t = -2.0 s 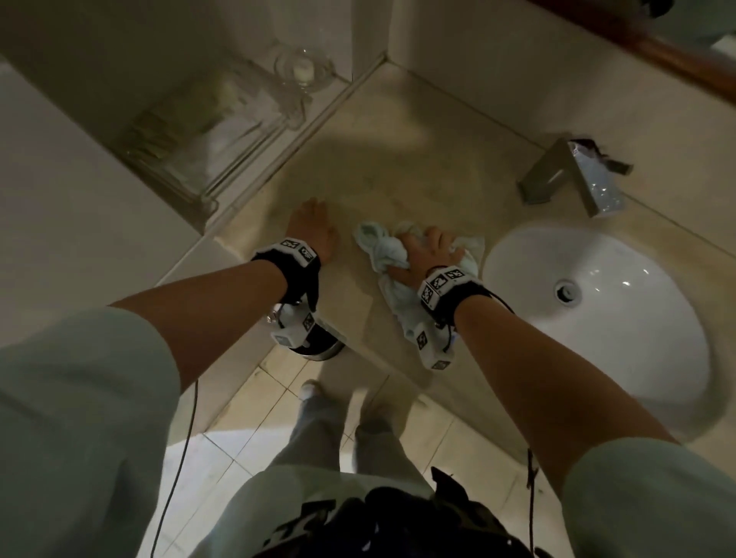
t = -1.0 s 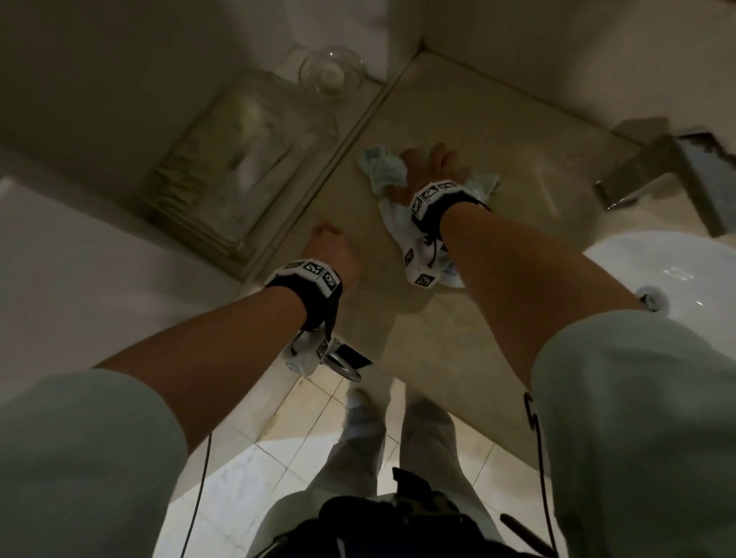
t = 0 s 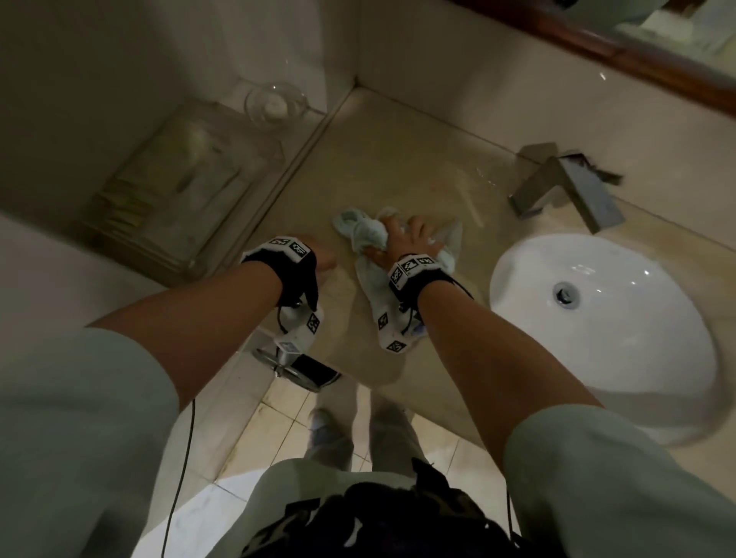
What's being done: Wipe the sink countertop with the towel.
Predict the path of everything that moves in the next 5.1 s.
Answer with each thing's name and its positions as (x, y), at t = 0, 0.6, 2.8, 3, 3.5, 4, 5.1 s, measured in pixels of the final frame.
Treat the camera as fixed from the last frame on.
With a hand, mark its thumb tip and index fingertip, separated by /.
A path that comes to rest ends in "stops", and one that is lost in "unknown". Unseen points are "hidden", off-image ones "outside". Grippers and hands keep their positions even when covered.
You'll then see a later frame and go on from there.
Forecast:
light blue towel: (385, 251) (399, 183) (404, 208) (403, 232) (436, 192) (390, 135) (381, 255)
left hand: (330, 280)/(325, 255) (341, 290)/(306, 258) (344, 278)/(299, 210) (320, 283)/(298, 262) (345, 273)/(306, 213) (347, 276)/(302, 216) (330, 277)/(301, 229)
right hand: (362, 248)/(391, 220) (383, 168)/(409, 149) (382, 204)/(403, 176) (385, 238)/(406, 211) (429, 170)/(467, 176) (364, 115)/(394, 104) (359, 263)/(370, 231)

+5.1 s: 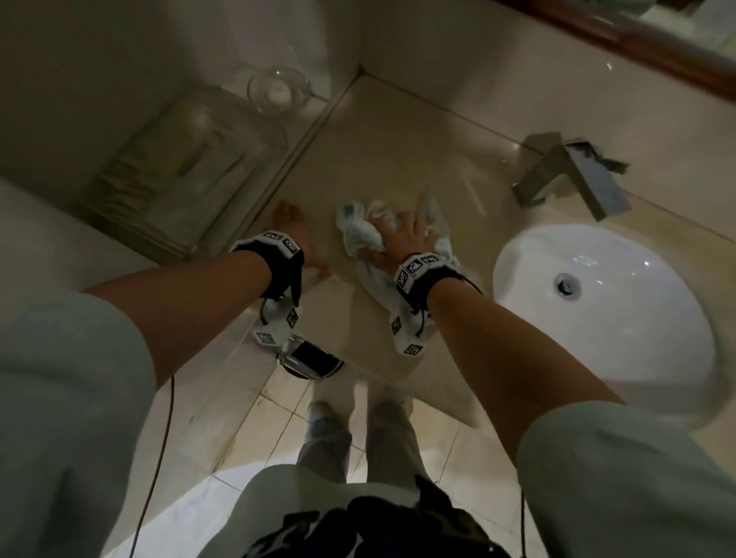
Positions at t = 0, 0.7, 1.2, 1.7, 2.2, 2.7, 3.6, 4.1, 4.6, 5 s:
light blue towel: (385, 244) (432, 190) (444, 161) (446, 217) (372, 269) (372, 234) (383, 161) (303, 222) (336, 270) (417, 326)
left hand: (333, 267)/(304, 219) (324, 287)/(295, 257) (327, 268)/(297, 220) (327, 282)/(295, 252) (346, 263)/(323, 222) (311, 278)/(291, 210) (303, 271)/(286, 223) (281, 239)/(256, 221) (301, 279)/(277, 252) (392, 328)/(388, 293)
right hand: (363, 252)/(374, 220) (417, 171)/(447, 152) (426, 143)/(454, 128) (425, 211)/(455, 189) (348, 274)/(368, 245) (353, 225)/(374, 198) (364, 158)/(386, 139) (284, 242)/(295, 206) (305, 303)/(299, 263) (388, 351)/(397, 308)

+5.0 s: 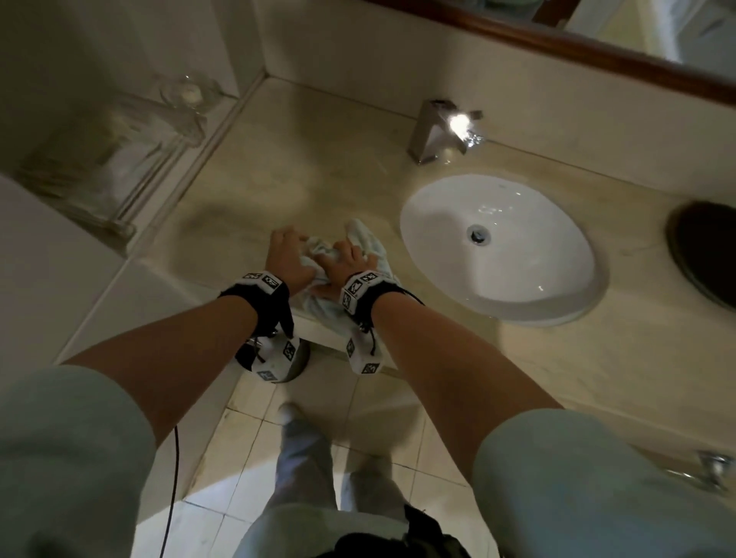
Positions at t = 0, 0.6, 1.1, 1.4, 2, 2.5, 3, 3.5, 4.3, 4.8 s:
light blue towel: (336, 265) (343, 267) (346, 192) (344, 158) (342, 143) (282, 161) (218, 212) (285, 242) (323, 265) (322, 258)
left hand: (312, 267)/(305, 240) (273, 256)/(259, 225) (263, 203)/(253, 180) (259, 206)/(254, 184) (266, 210)/(253, 184) (203, 211)/(194, 196) (177, 221)/(171, 210) (257, 240)/(257, 204) (290, 240)/(299, 215) (279, 232)/(261, 196)
right hand: (312, 289)/(317, 254) (325, 279)/(353, 243) (327, 188)/(370, 165) (327, 152)/(368, 136) (323, 136)/(356, 118) (255, 171)/(288, 138) (190, 235)/(203, 199) (270, 271)/(268, 223) (319, 288)/(326, 238) (314, 290)/(327, 235)

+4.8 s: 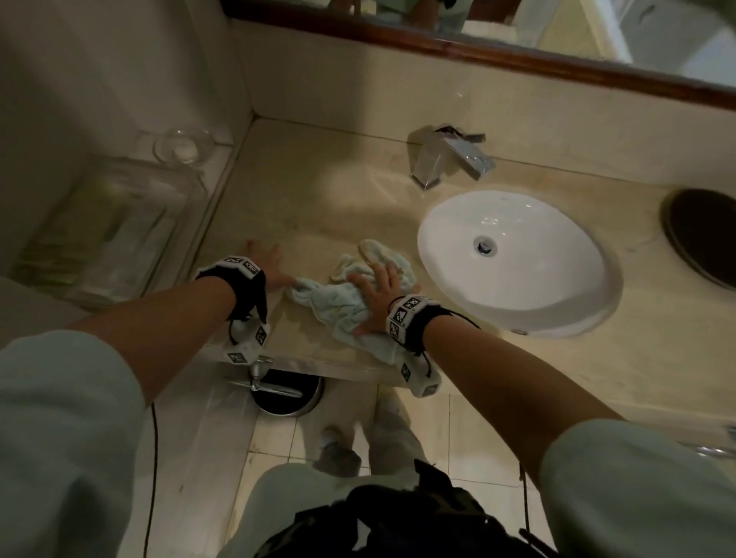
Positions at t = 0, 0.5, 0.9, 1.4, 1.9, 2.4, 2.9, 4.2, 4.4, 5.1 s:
light blue towel: (351, 301) (355, 227) (335, 169) (299, 161) (284, 196) (270, 264) (331, 300) (486, 352) (396, 334) (360, 265)
left hand: (300, 280)/(274, 244) (291, 261)/(269, 230) (295, 249)/(271, 223) (295, 253)/(271, 224) (247, 247)/(233, 240) (225, 260)/(208, 253) (300, 277)/(287, 275) (413, 327)/(398, 313) (349, 308)/(338, 300) (297, 268)/(277, 245)
right hand: (350, 337)/(351, 276) (347, 248)/(355, 201) (348, 172)/(345, 161) (283, 174)/(291, 145) (284, 221)/(291, 198) (250, 305)/(248, 259) (308, 338)/(304, 286) (469, 370)/(479, 331) (375, 362)/(380, 320) (346, 270)/(358, 234)

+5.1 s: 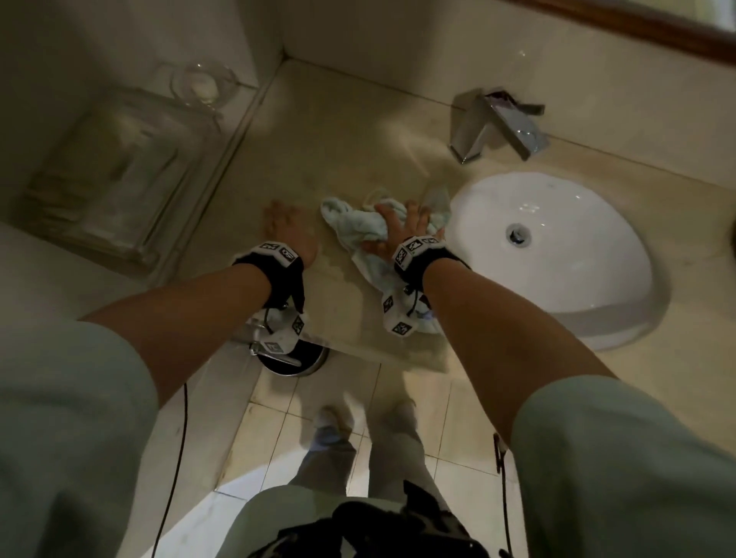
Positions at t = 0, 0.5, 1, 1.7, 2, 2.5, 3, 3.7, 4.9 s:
light blue towel: (377, 239) (380, 156) (378, 135) (280, 207) (230, 245) (303, 276) (422, 301) (411, 277) (396, 291)
left hand: (309, 233)/(291, 206) (321, 212)/(285, 198) (314, 221)/(284, 199) (203, 280)/(210, 268) (178, 281)/(182, 280) (255, 273)/(253, 266) (368, 275)/(371, 270) (355, 248)/(346, 230) (362, 253)/(363, 238)
right hand: (361, 243)/(380, 205) (365, 149)/(382, 123) (350, 134)/(367, 117) (257, 225)/(280, 183) (208, 286)/(217, 234) (290, 317)/(282, 265) (410, 330)/(423, 281) (408, 308)/(400, 251) (398, 316)/(398, 272)

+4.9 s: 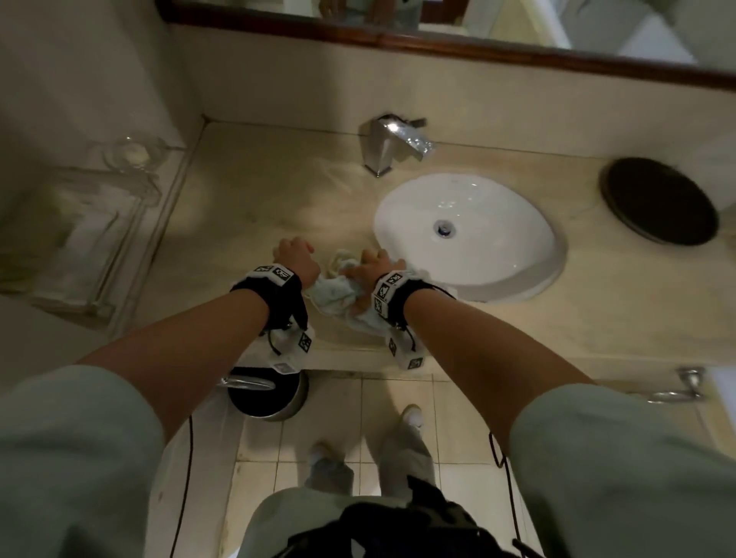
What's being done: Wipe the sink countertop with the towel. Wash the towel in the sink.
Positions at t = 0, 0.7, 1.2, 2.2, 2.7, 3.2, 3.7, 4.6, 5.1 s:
light blue towel: (345, 290) (465, 258) (473, 224) (425, 223) (422, 220) (421, 217) (426, 213) (456, 187) (432, 250)
left hand: (306, 262)/(305, 251) (392, 229)/(386, 229) (422, 185)/(420, 189) (415, 192)/(415, 188) (409, 176)/(403, 180) (424, 183)/(414, 188) (423, 182)/(427, 179) (438, 171)/(422, 178) (417, 229)/(407, 226)
right hand: (351, 310)/(343, 274) (458, 243)/(488, 221) (477, 182)/(479, 210) (423, 118)/(430, 137) (427, 114)/(432, 129) (430, 182)/(425, 186) (440, 172)/(439, 171) (491, 135)/(485, 131) (444, 234)/(446, 228)

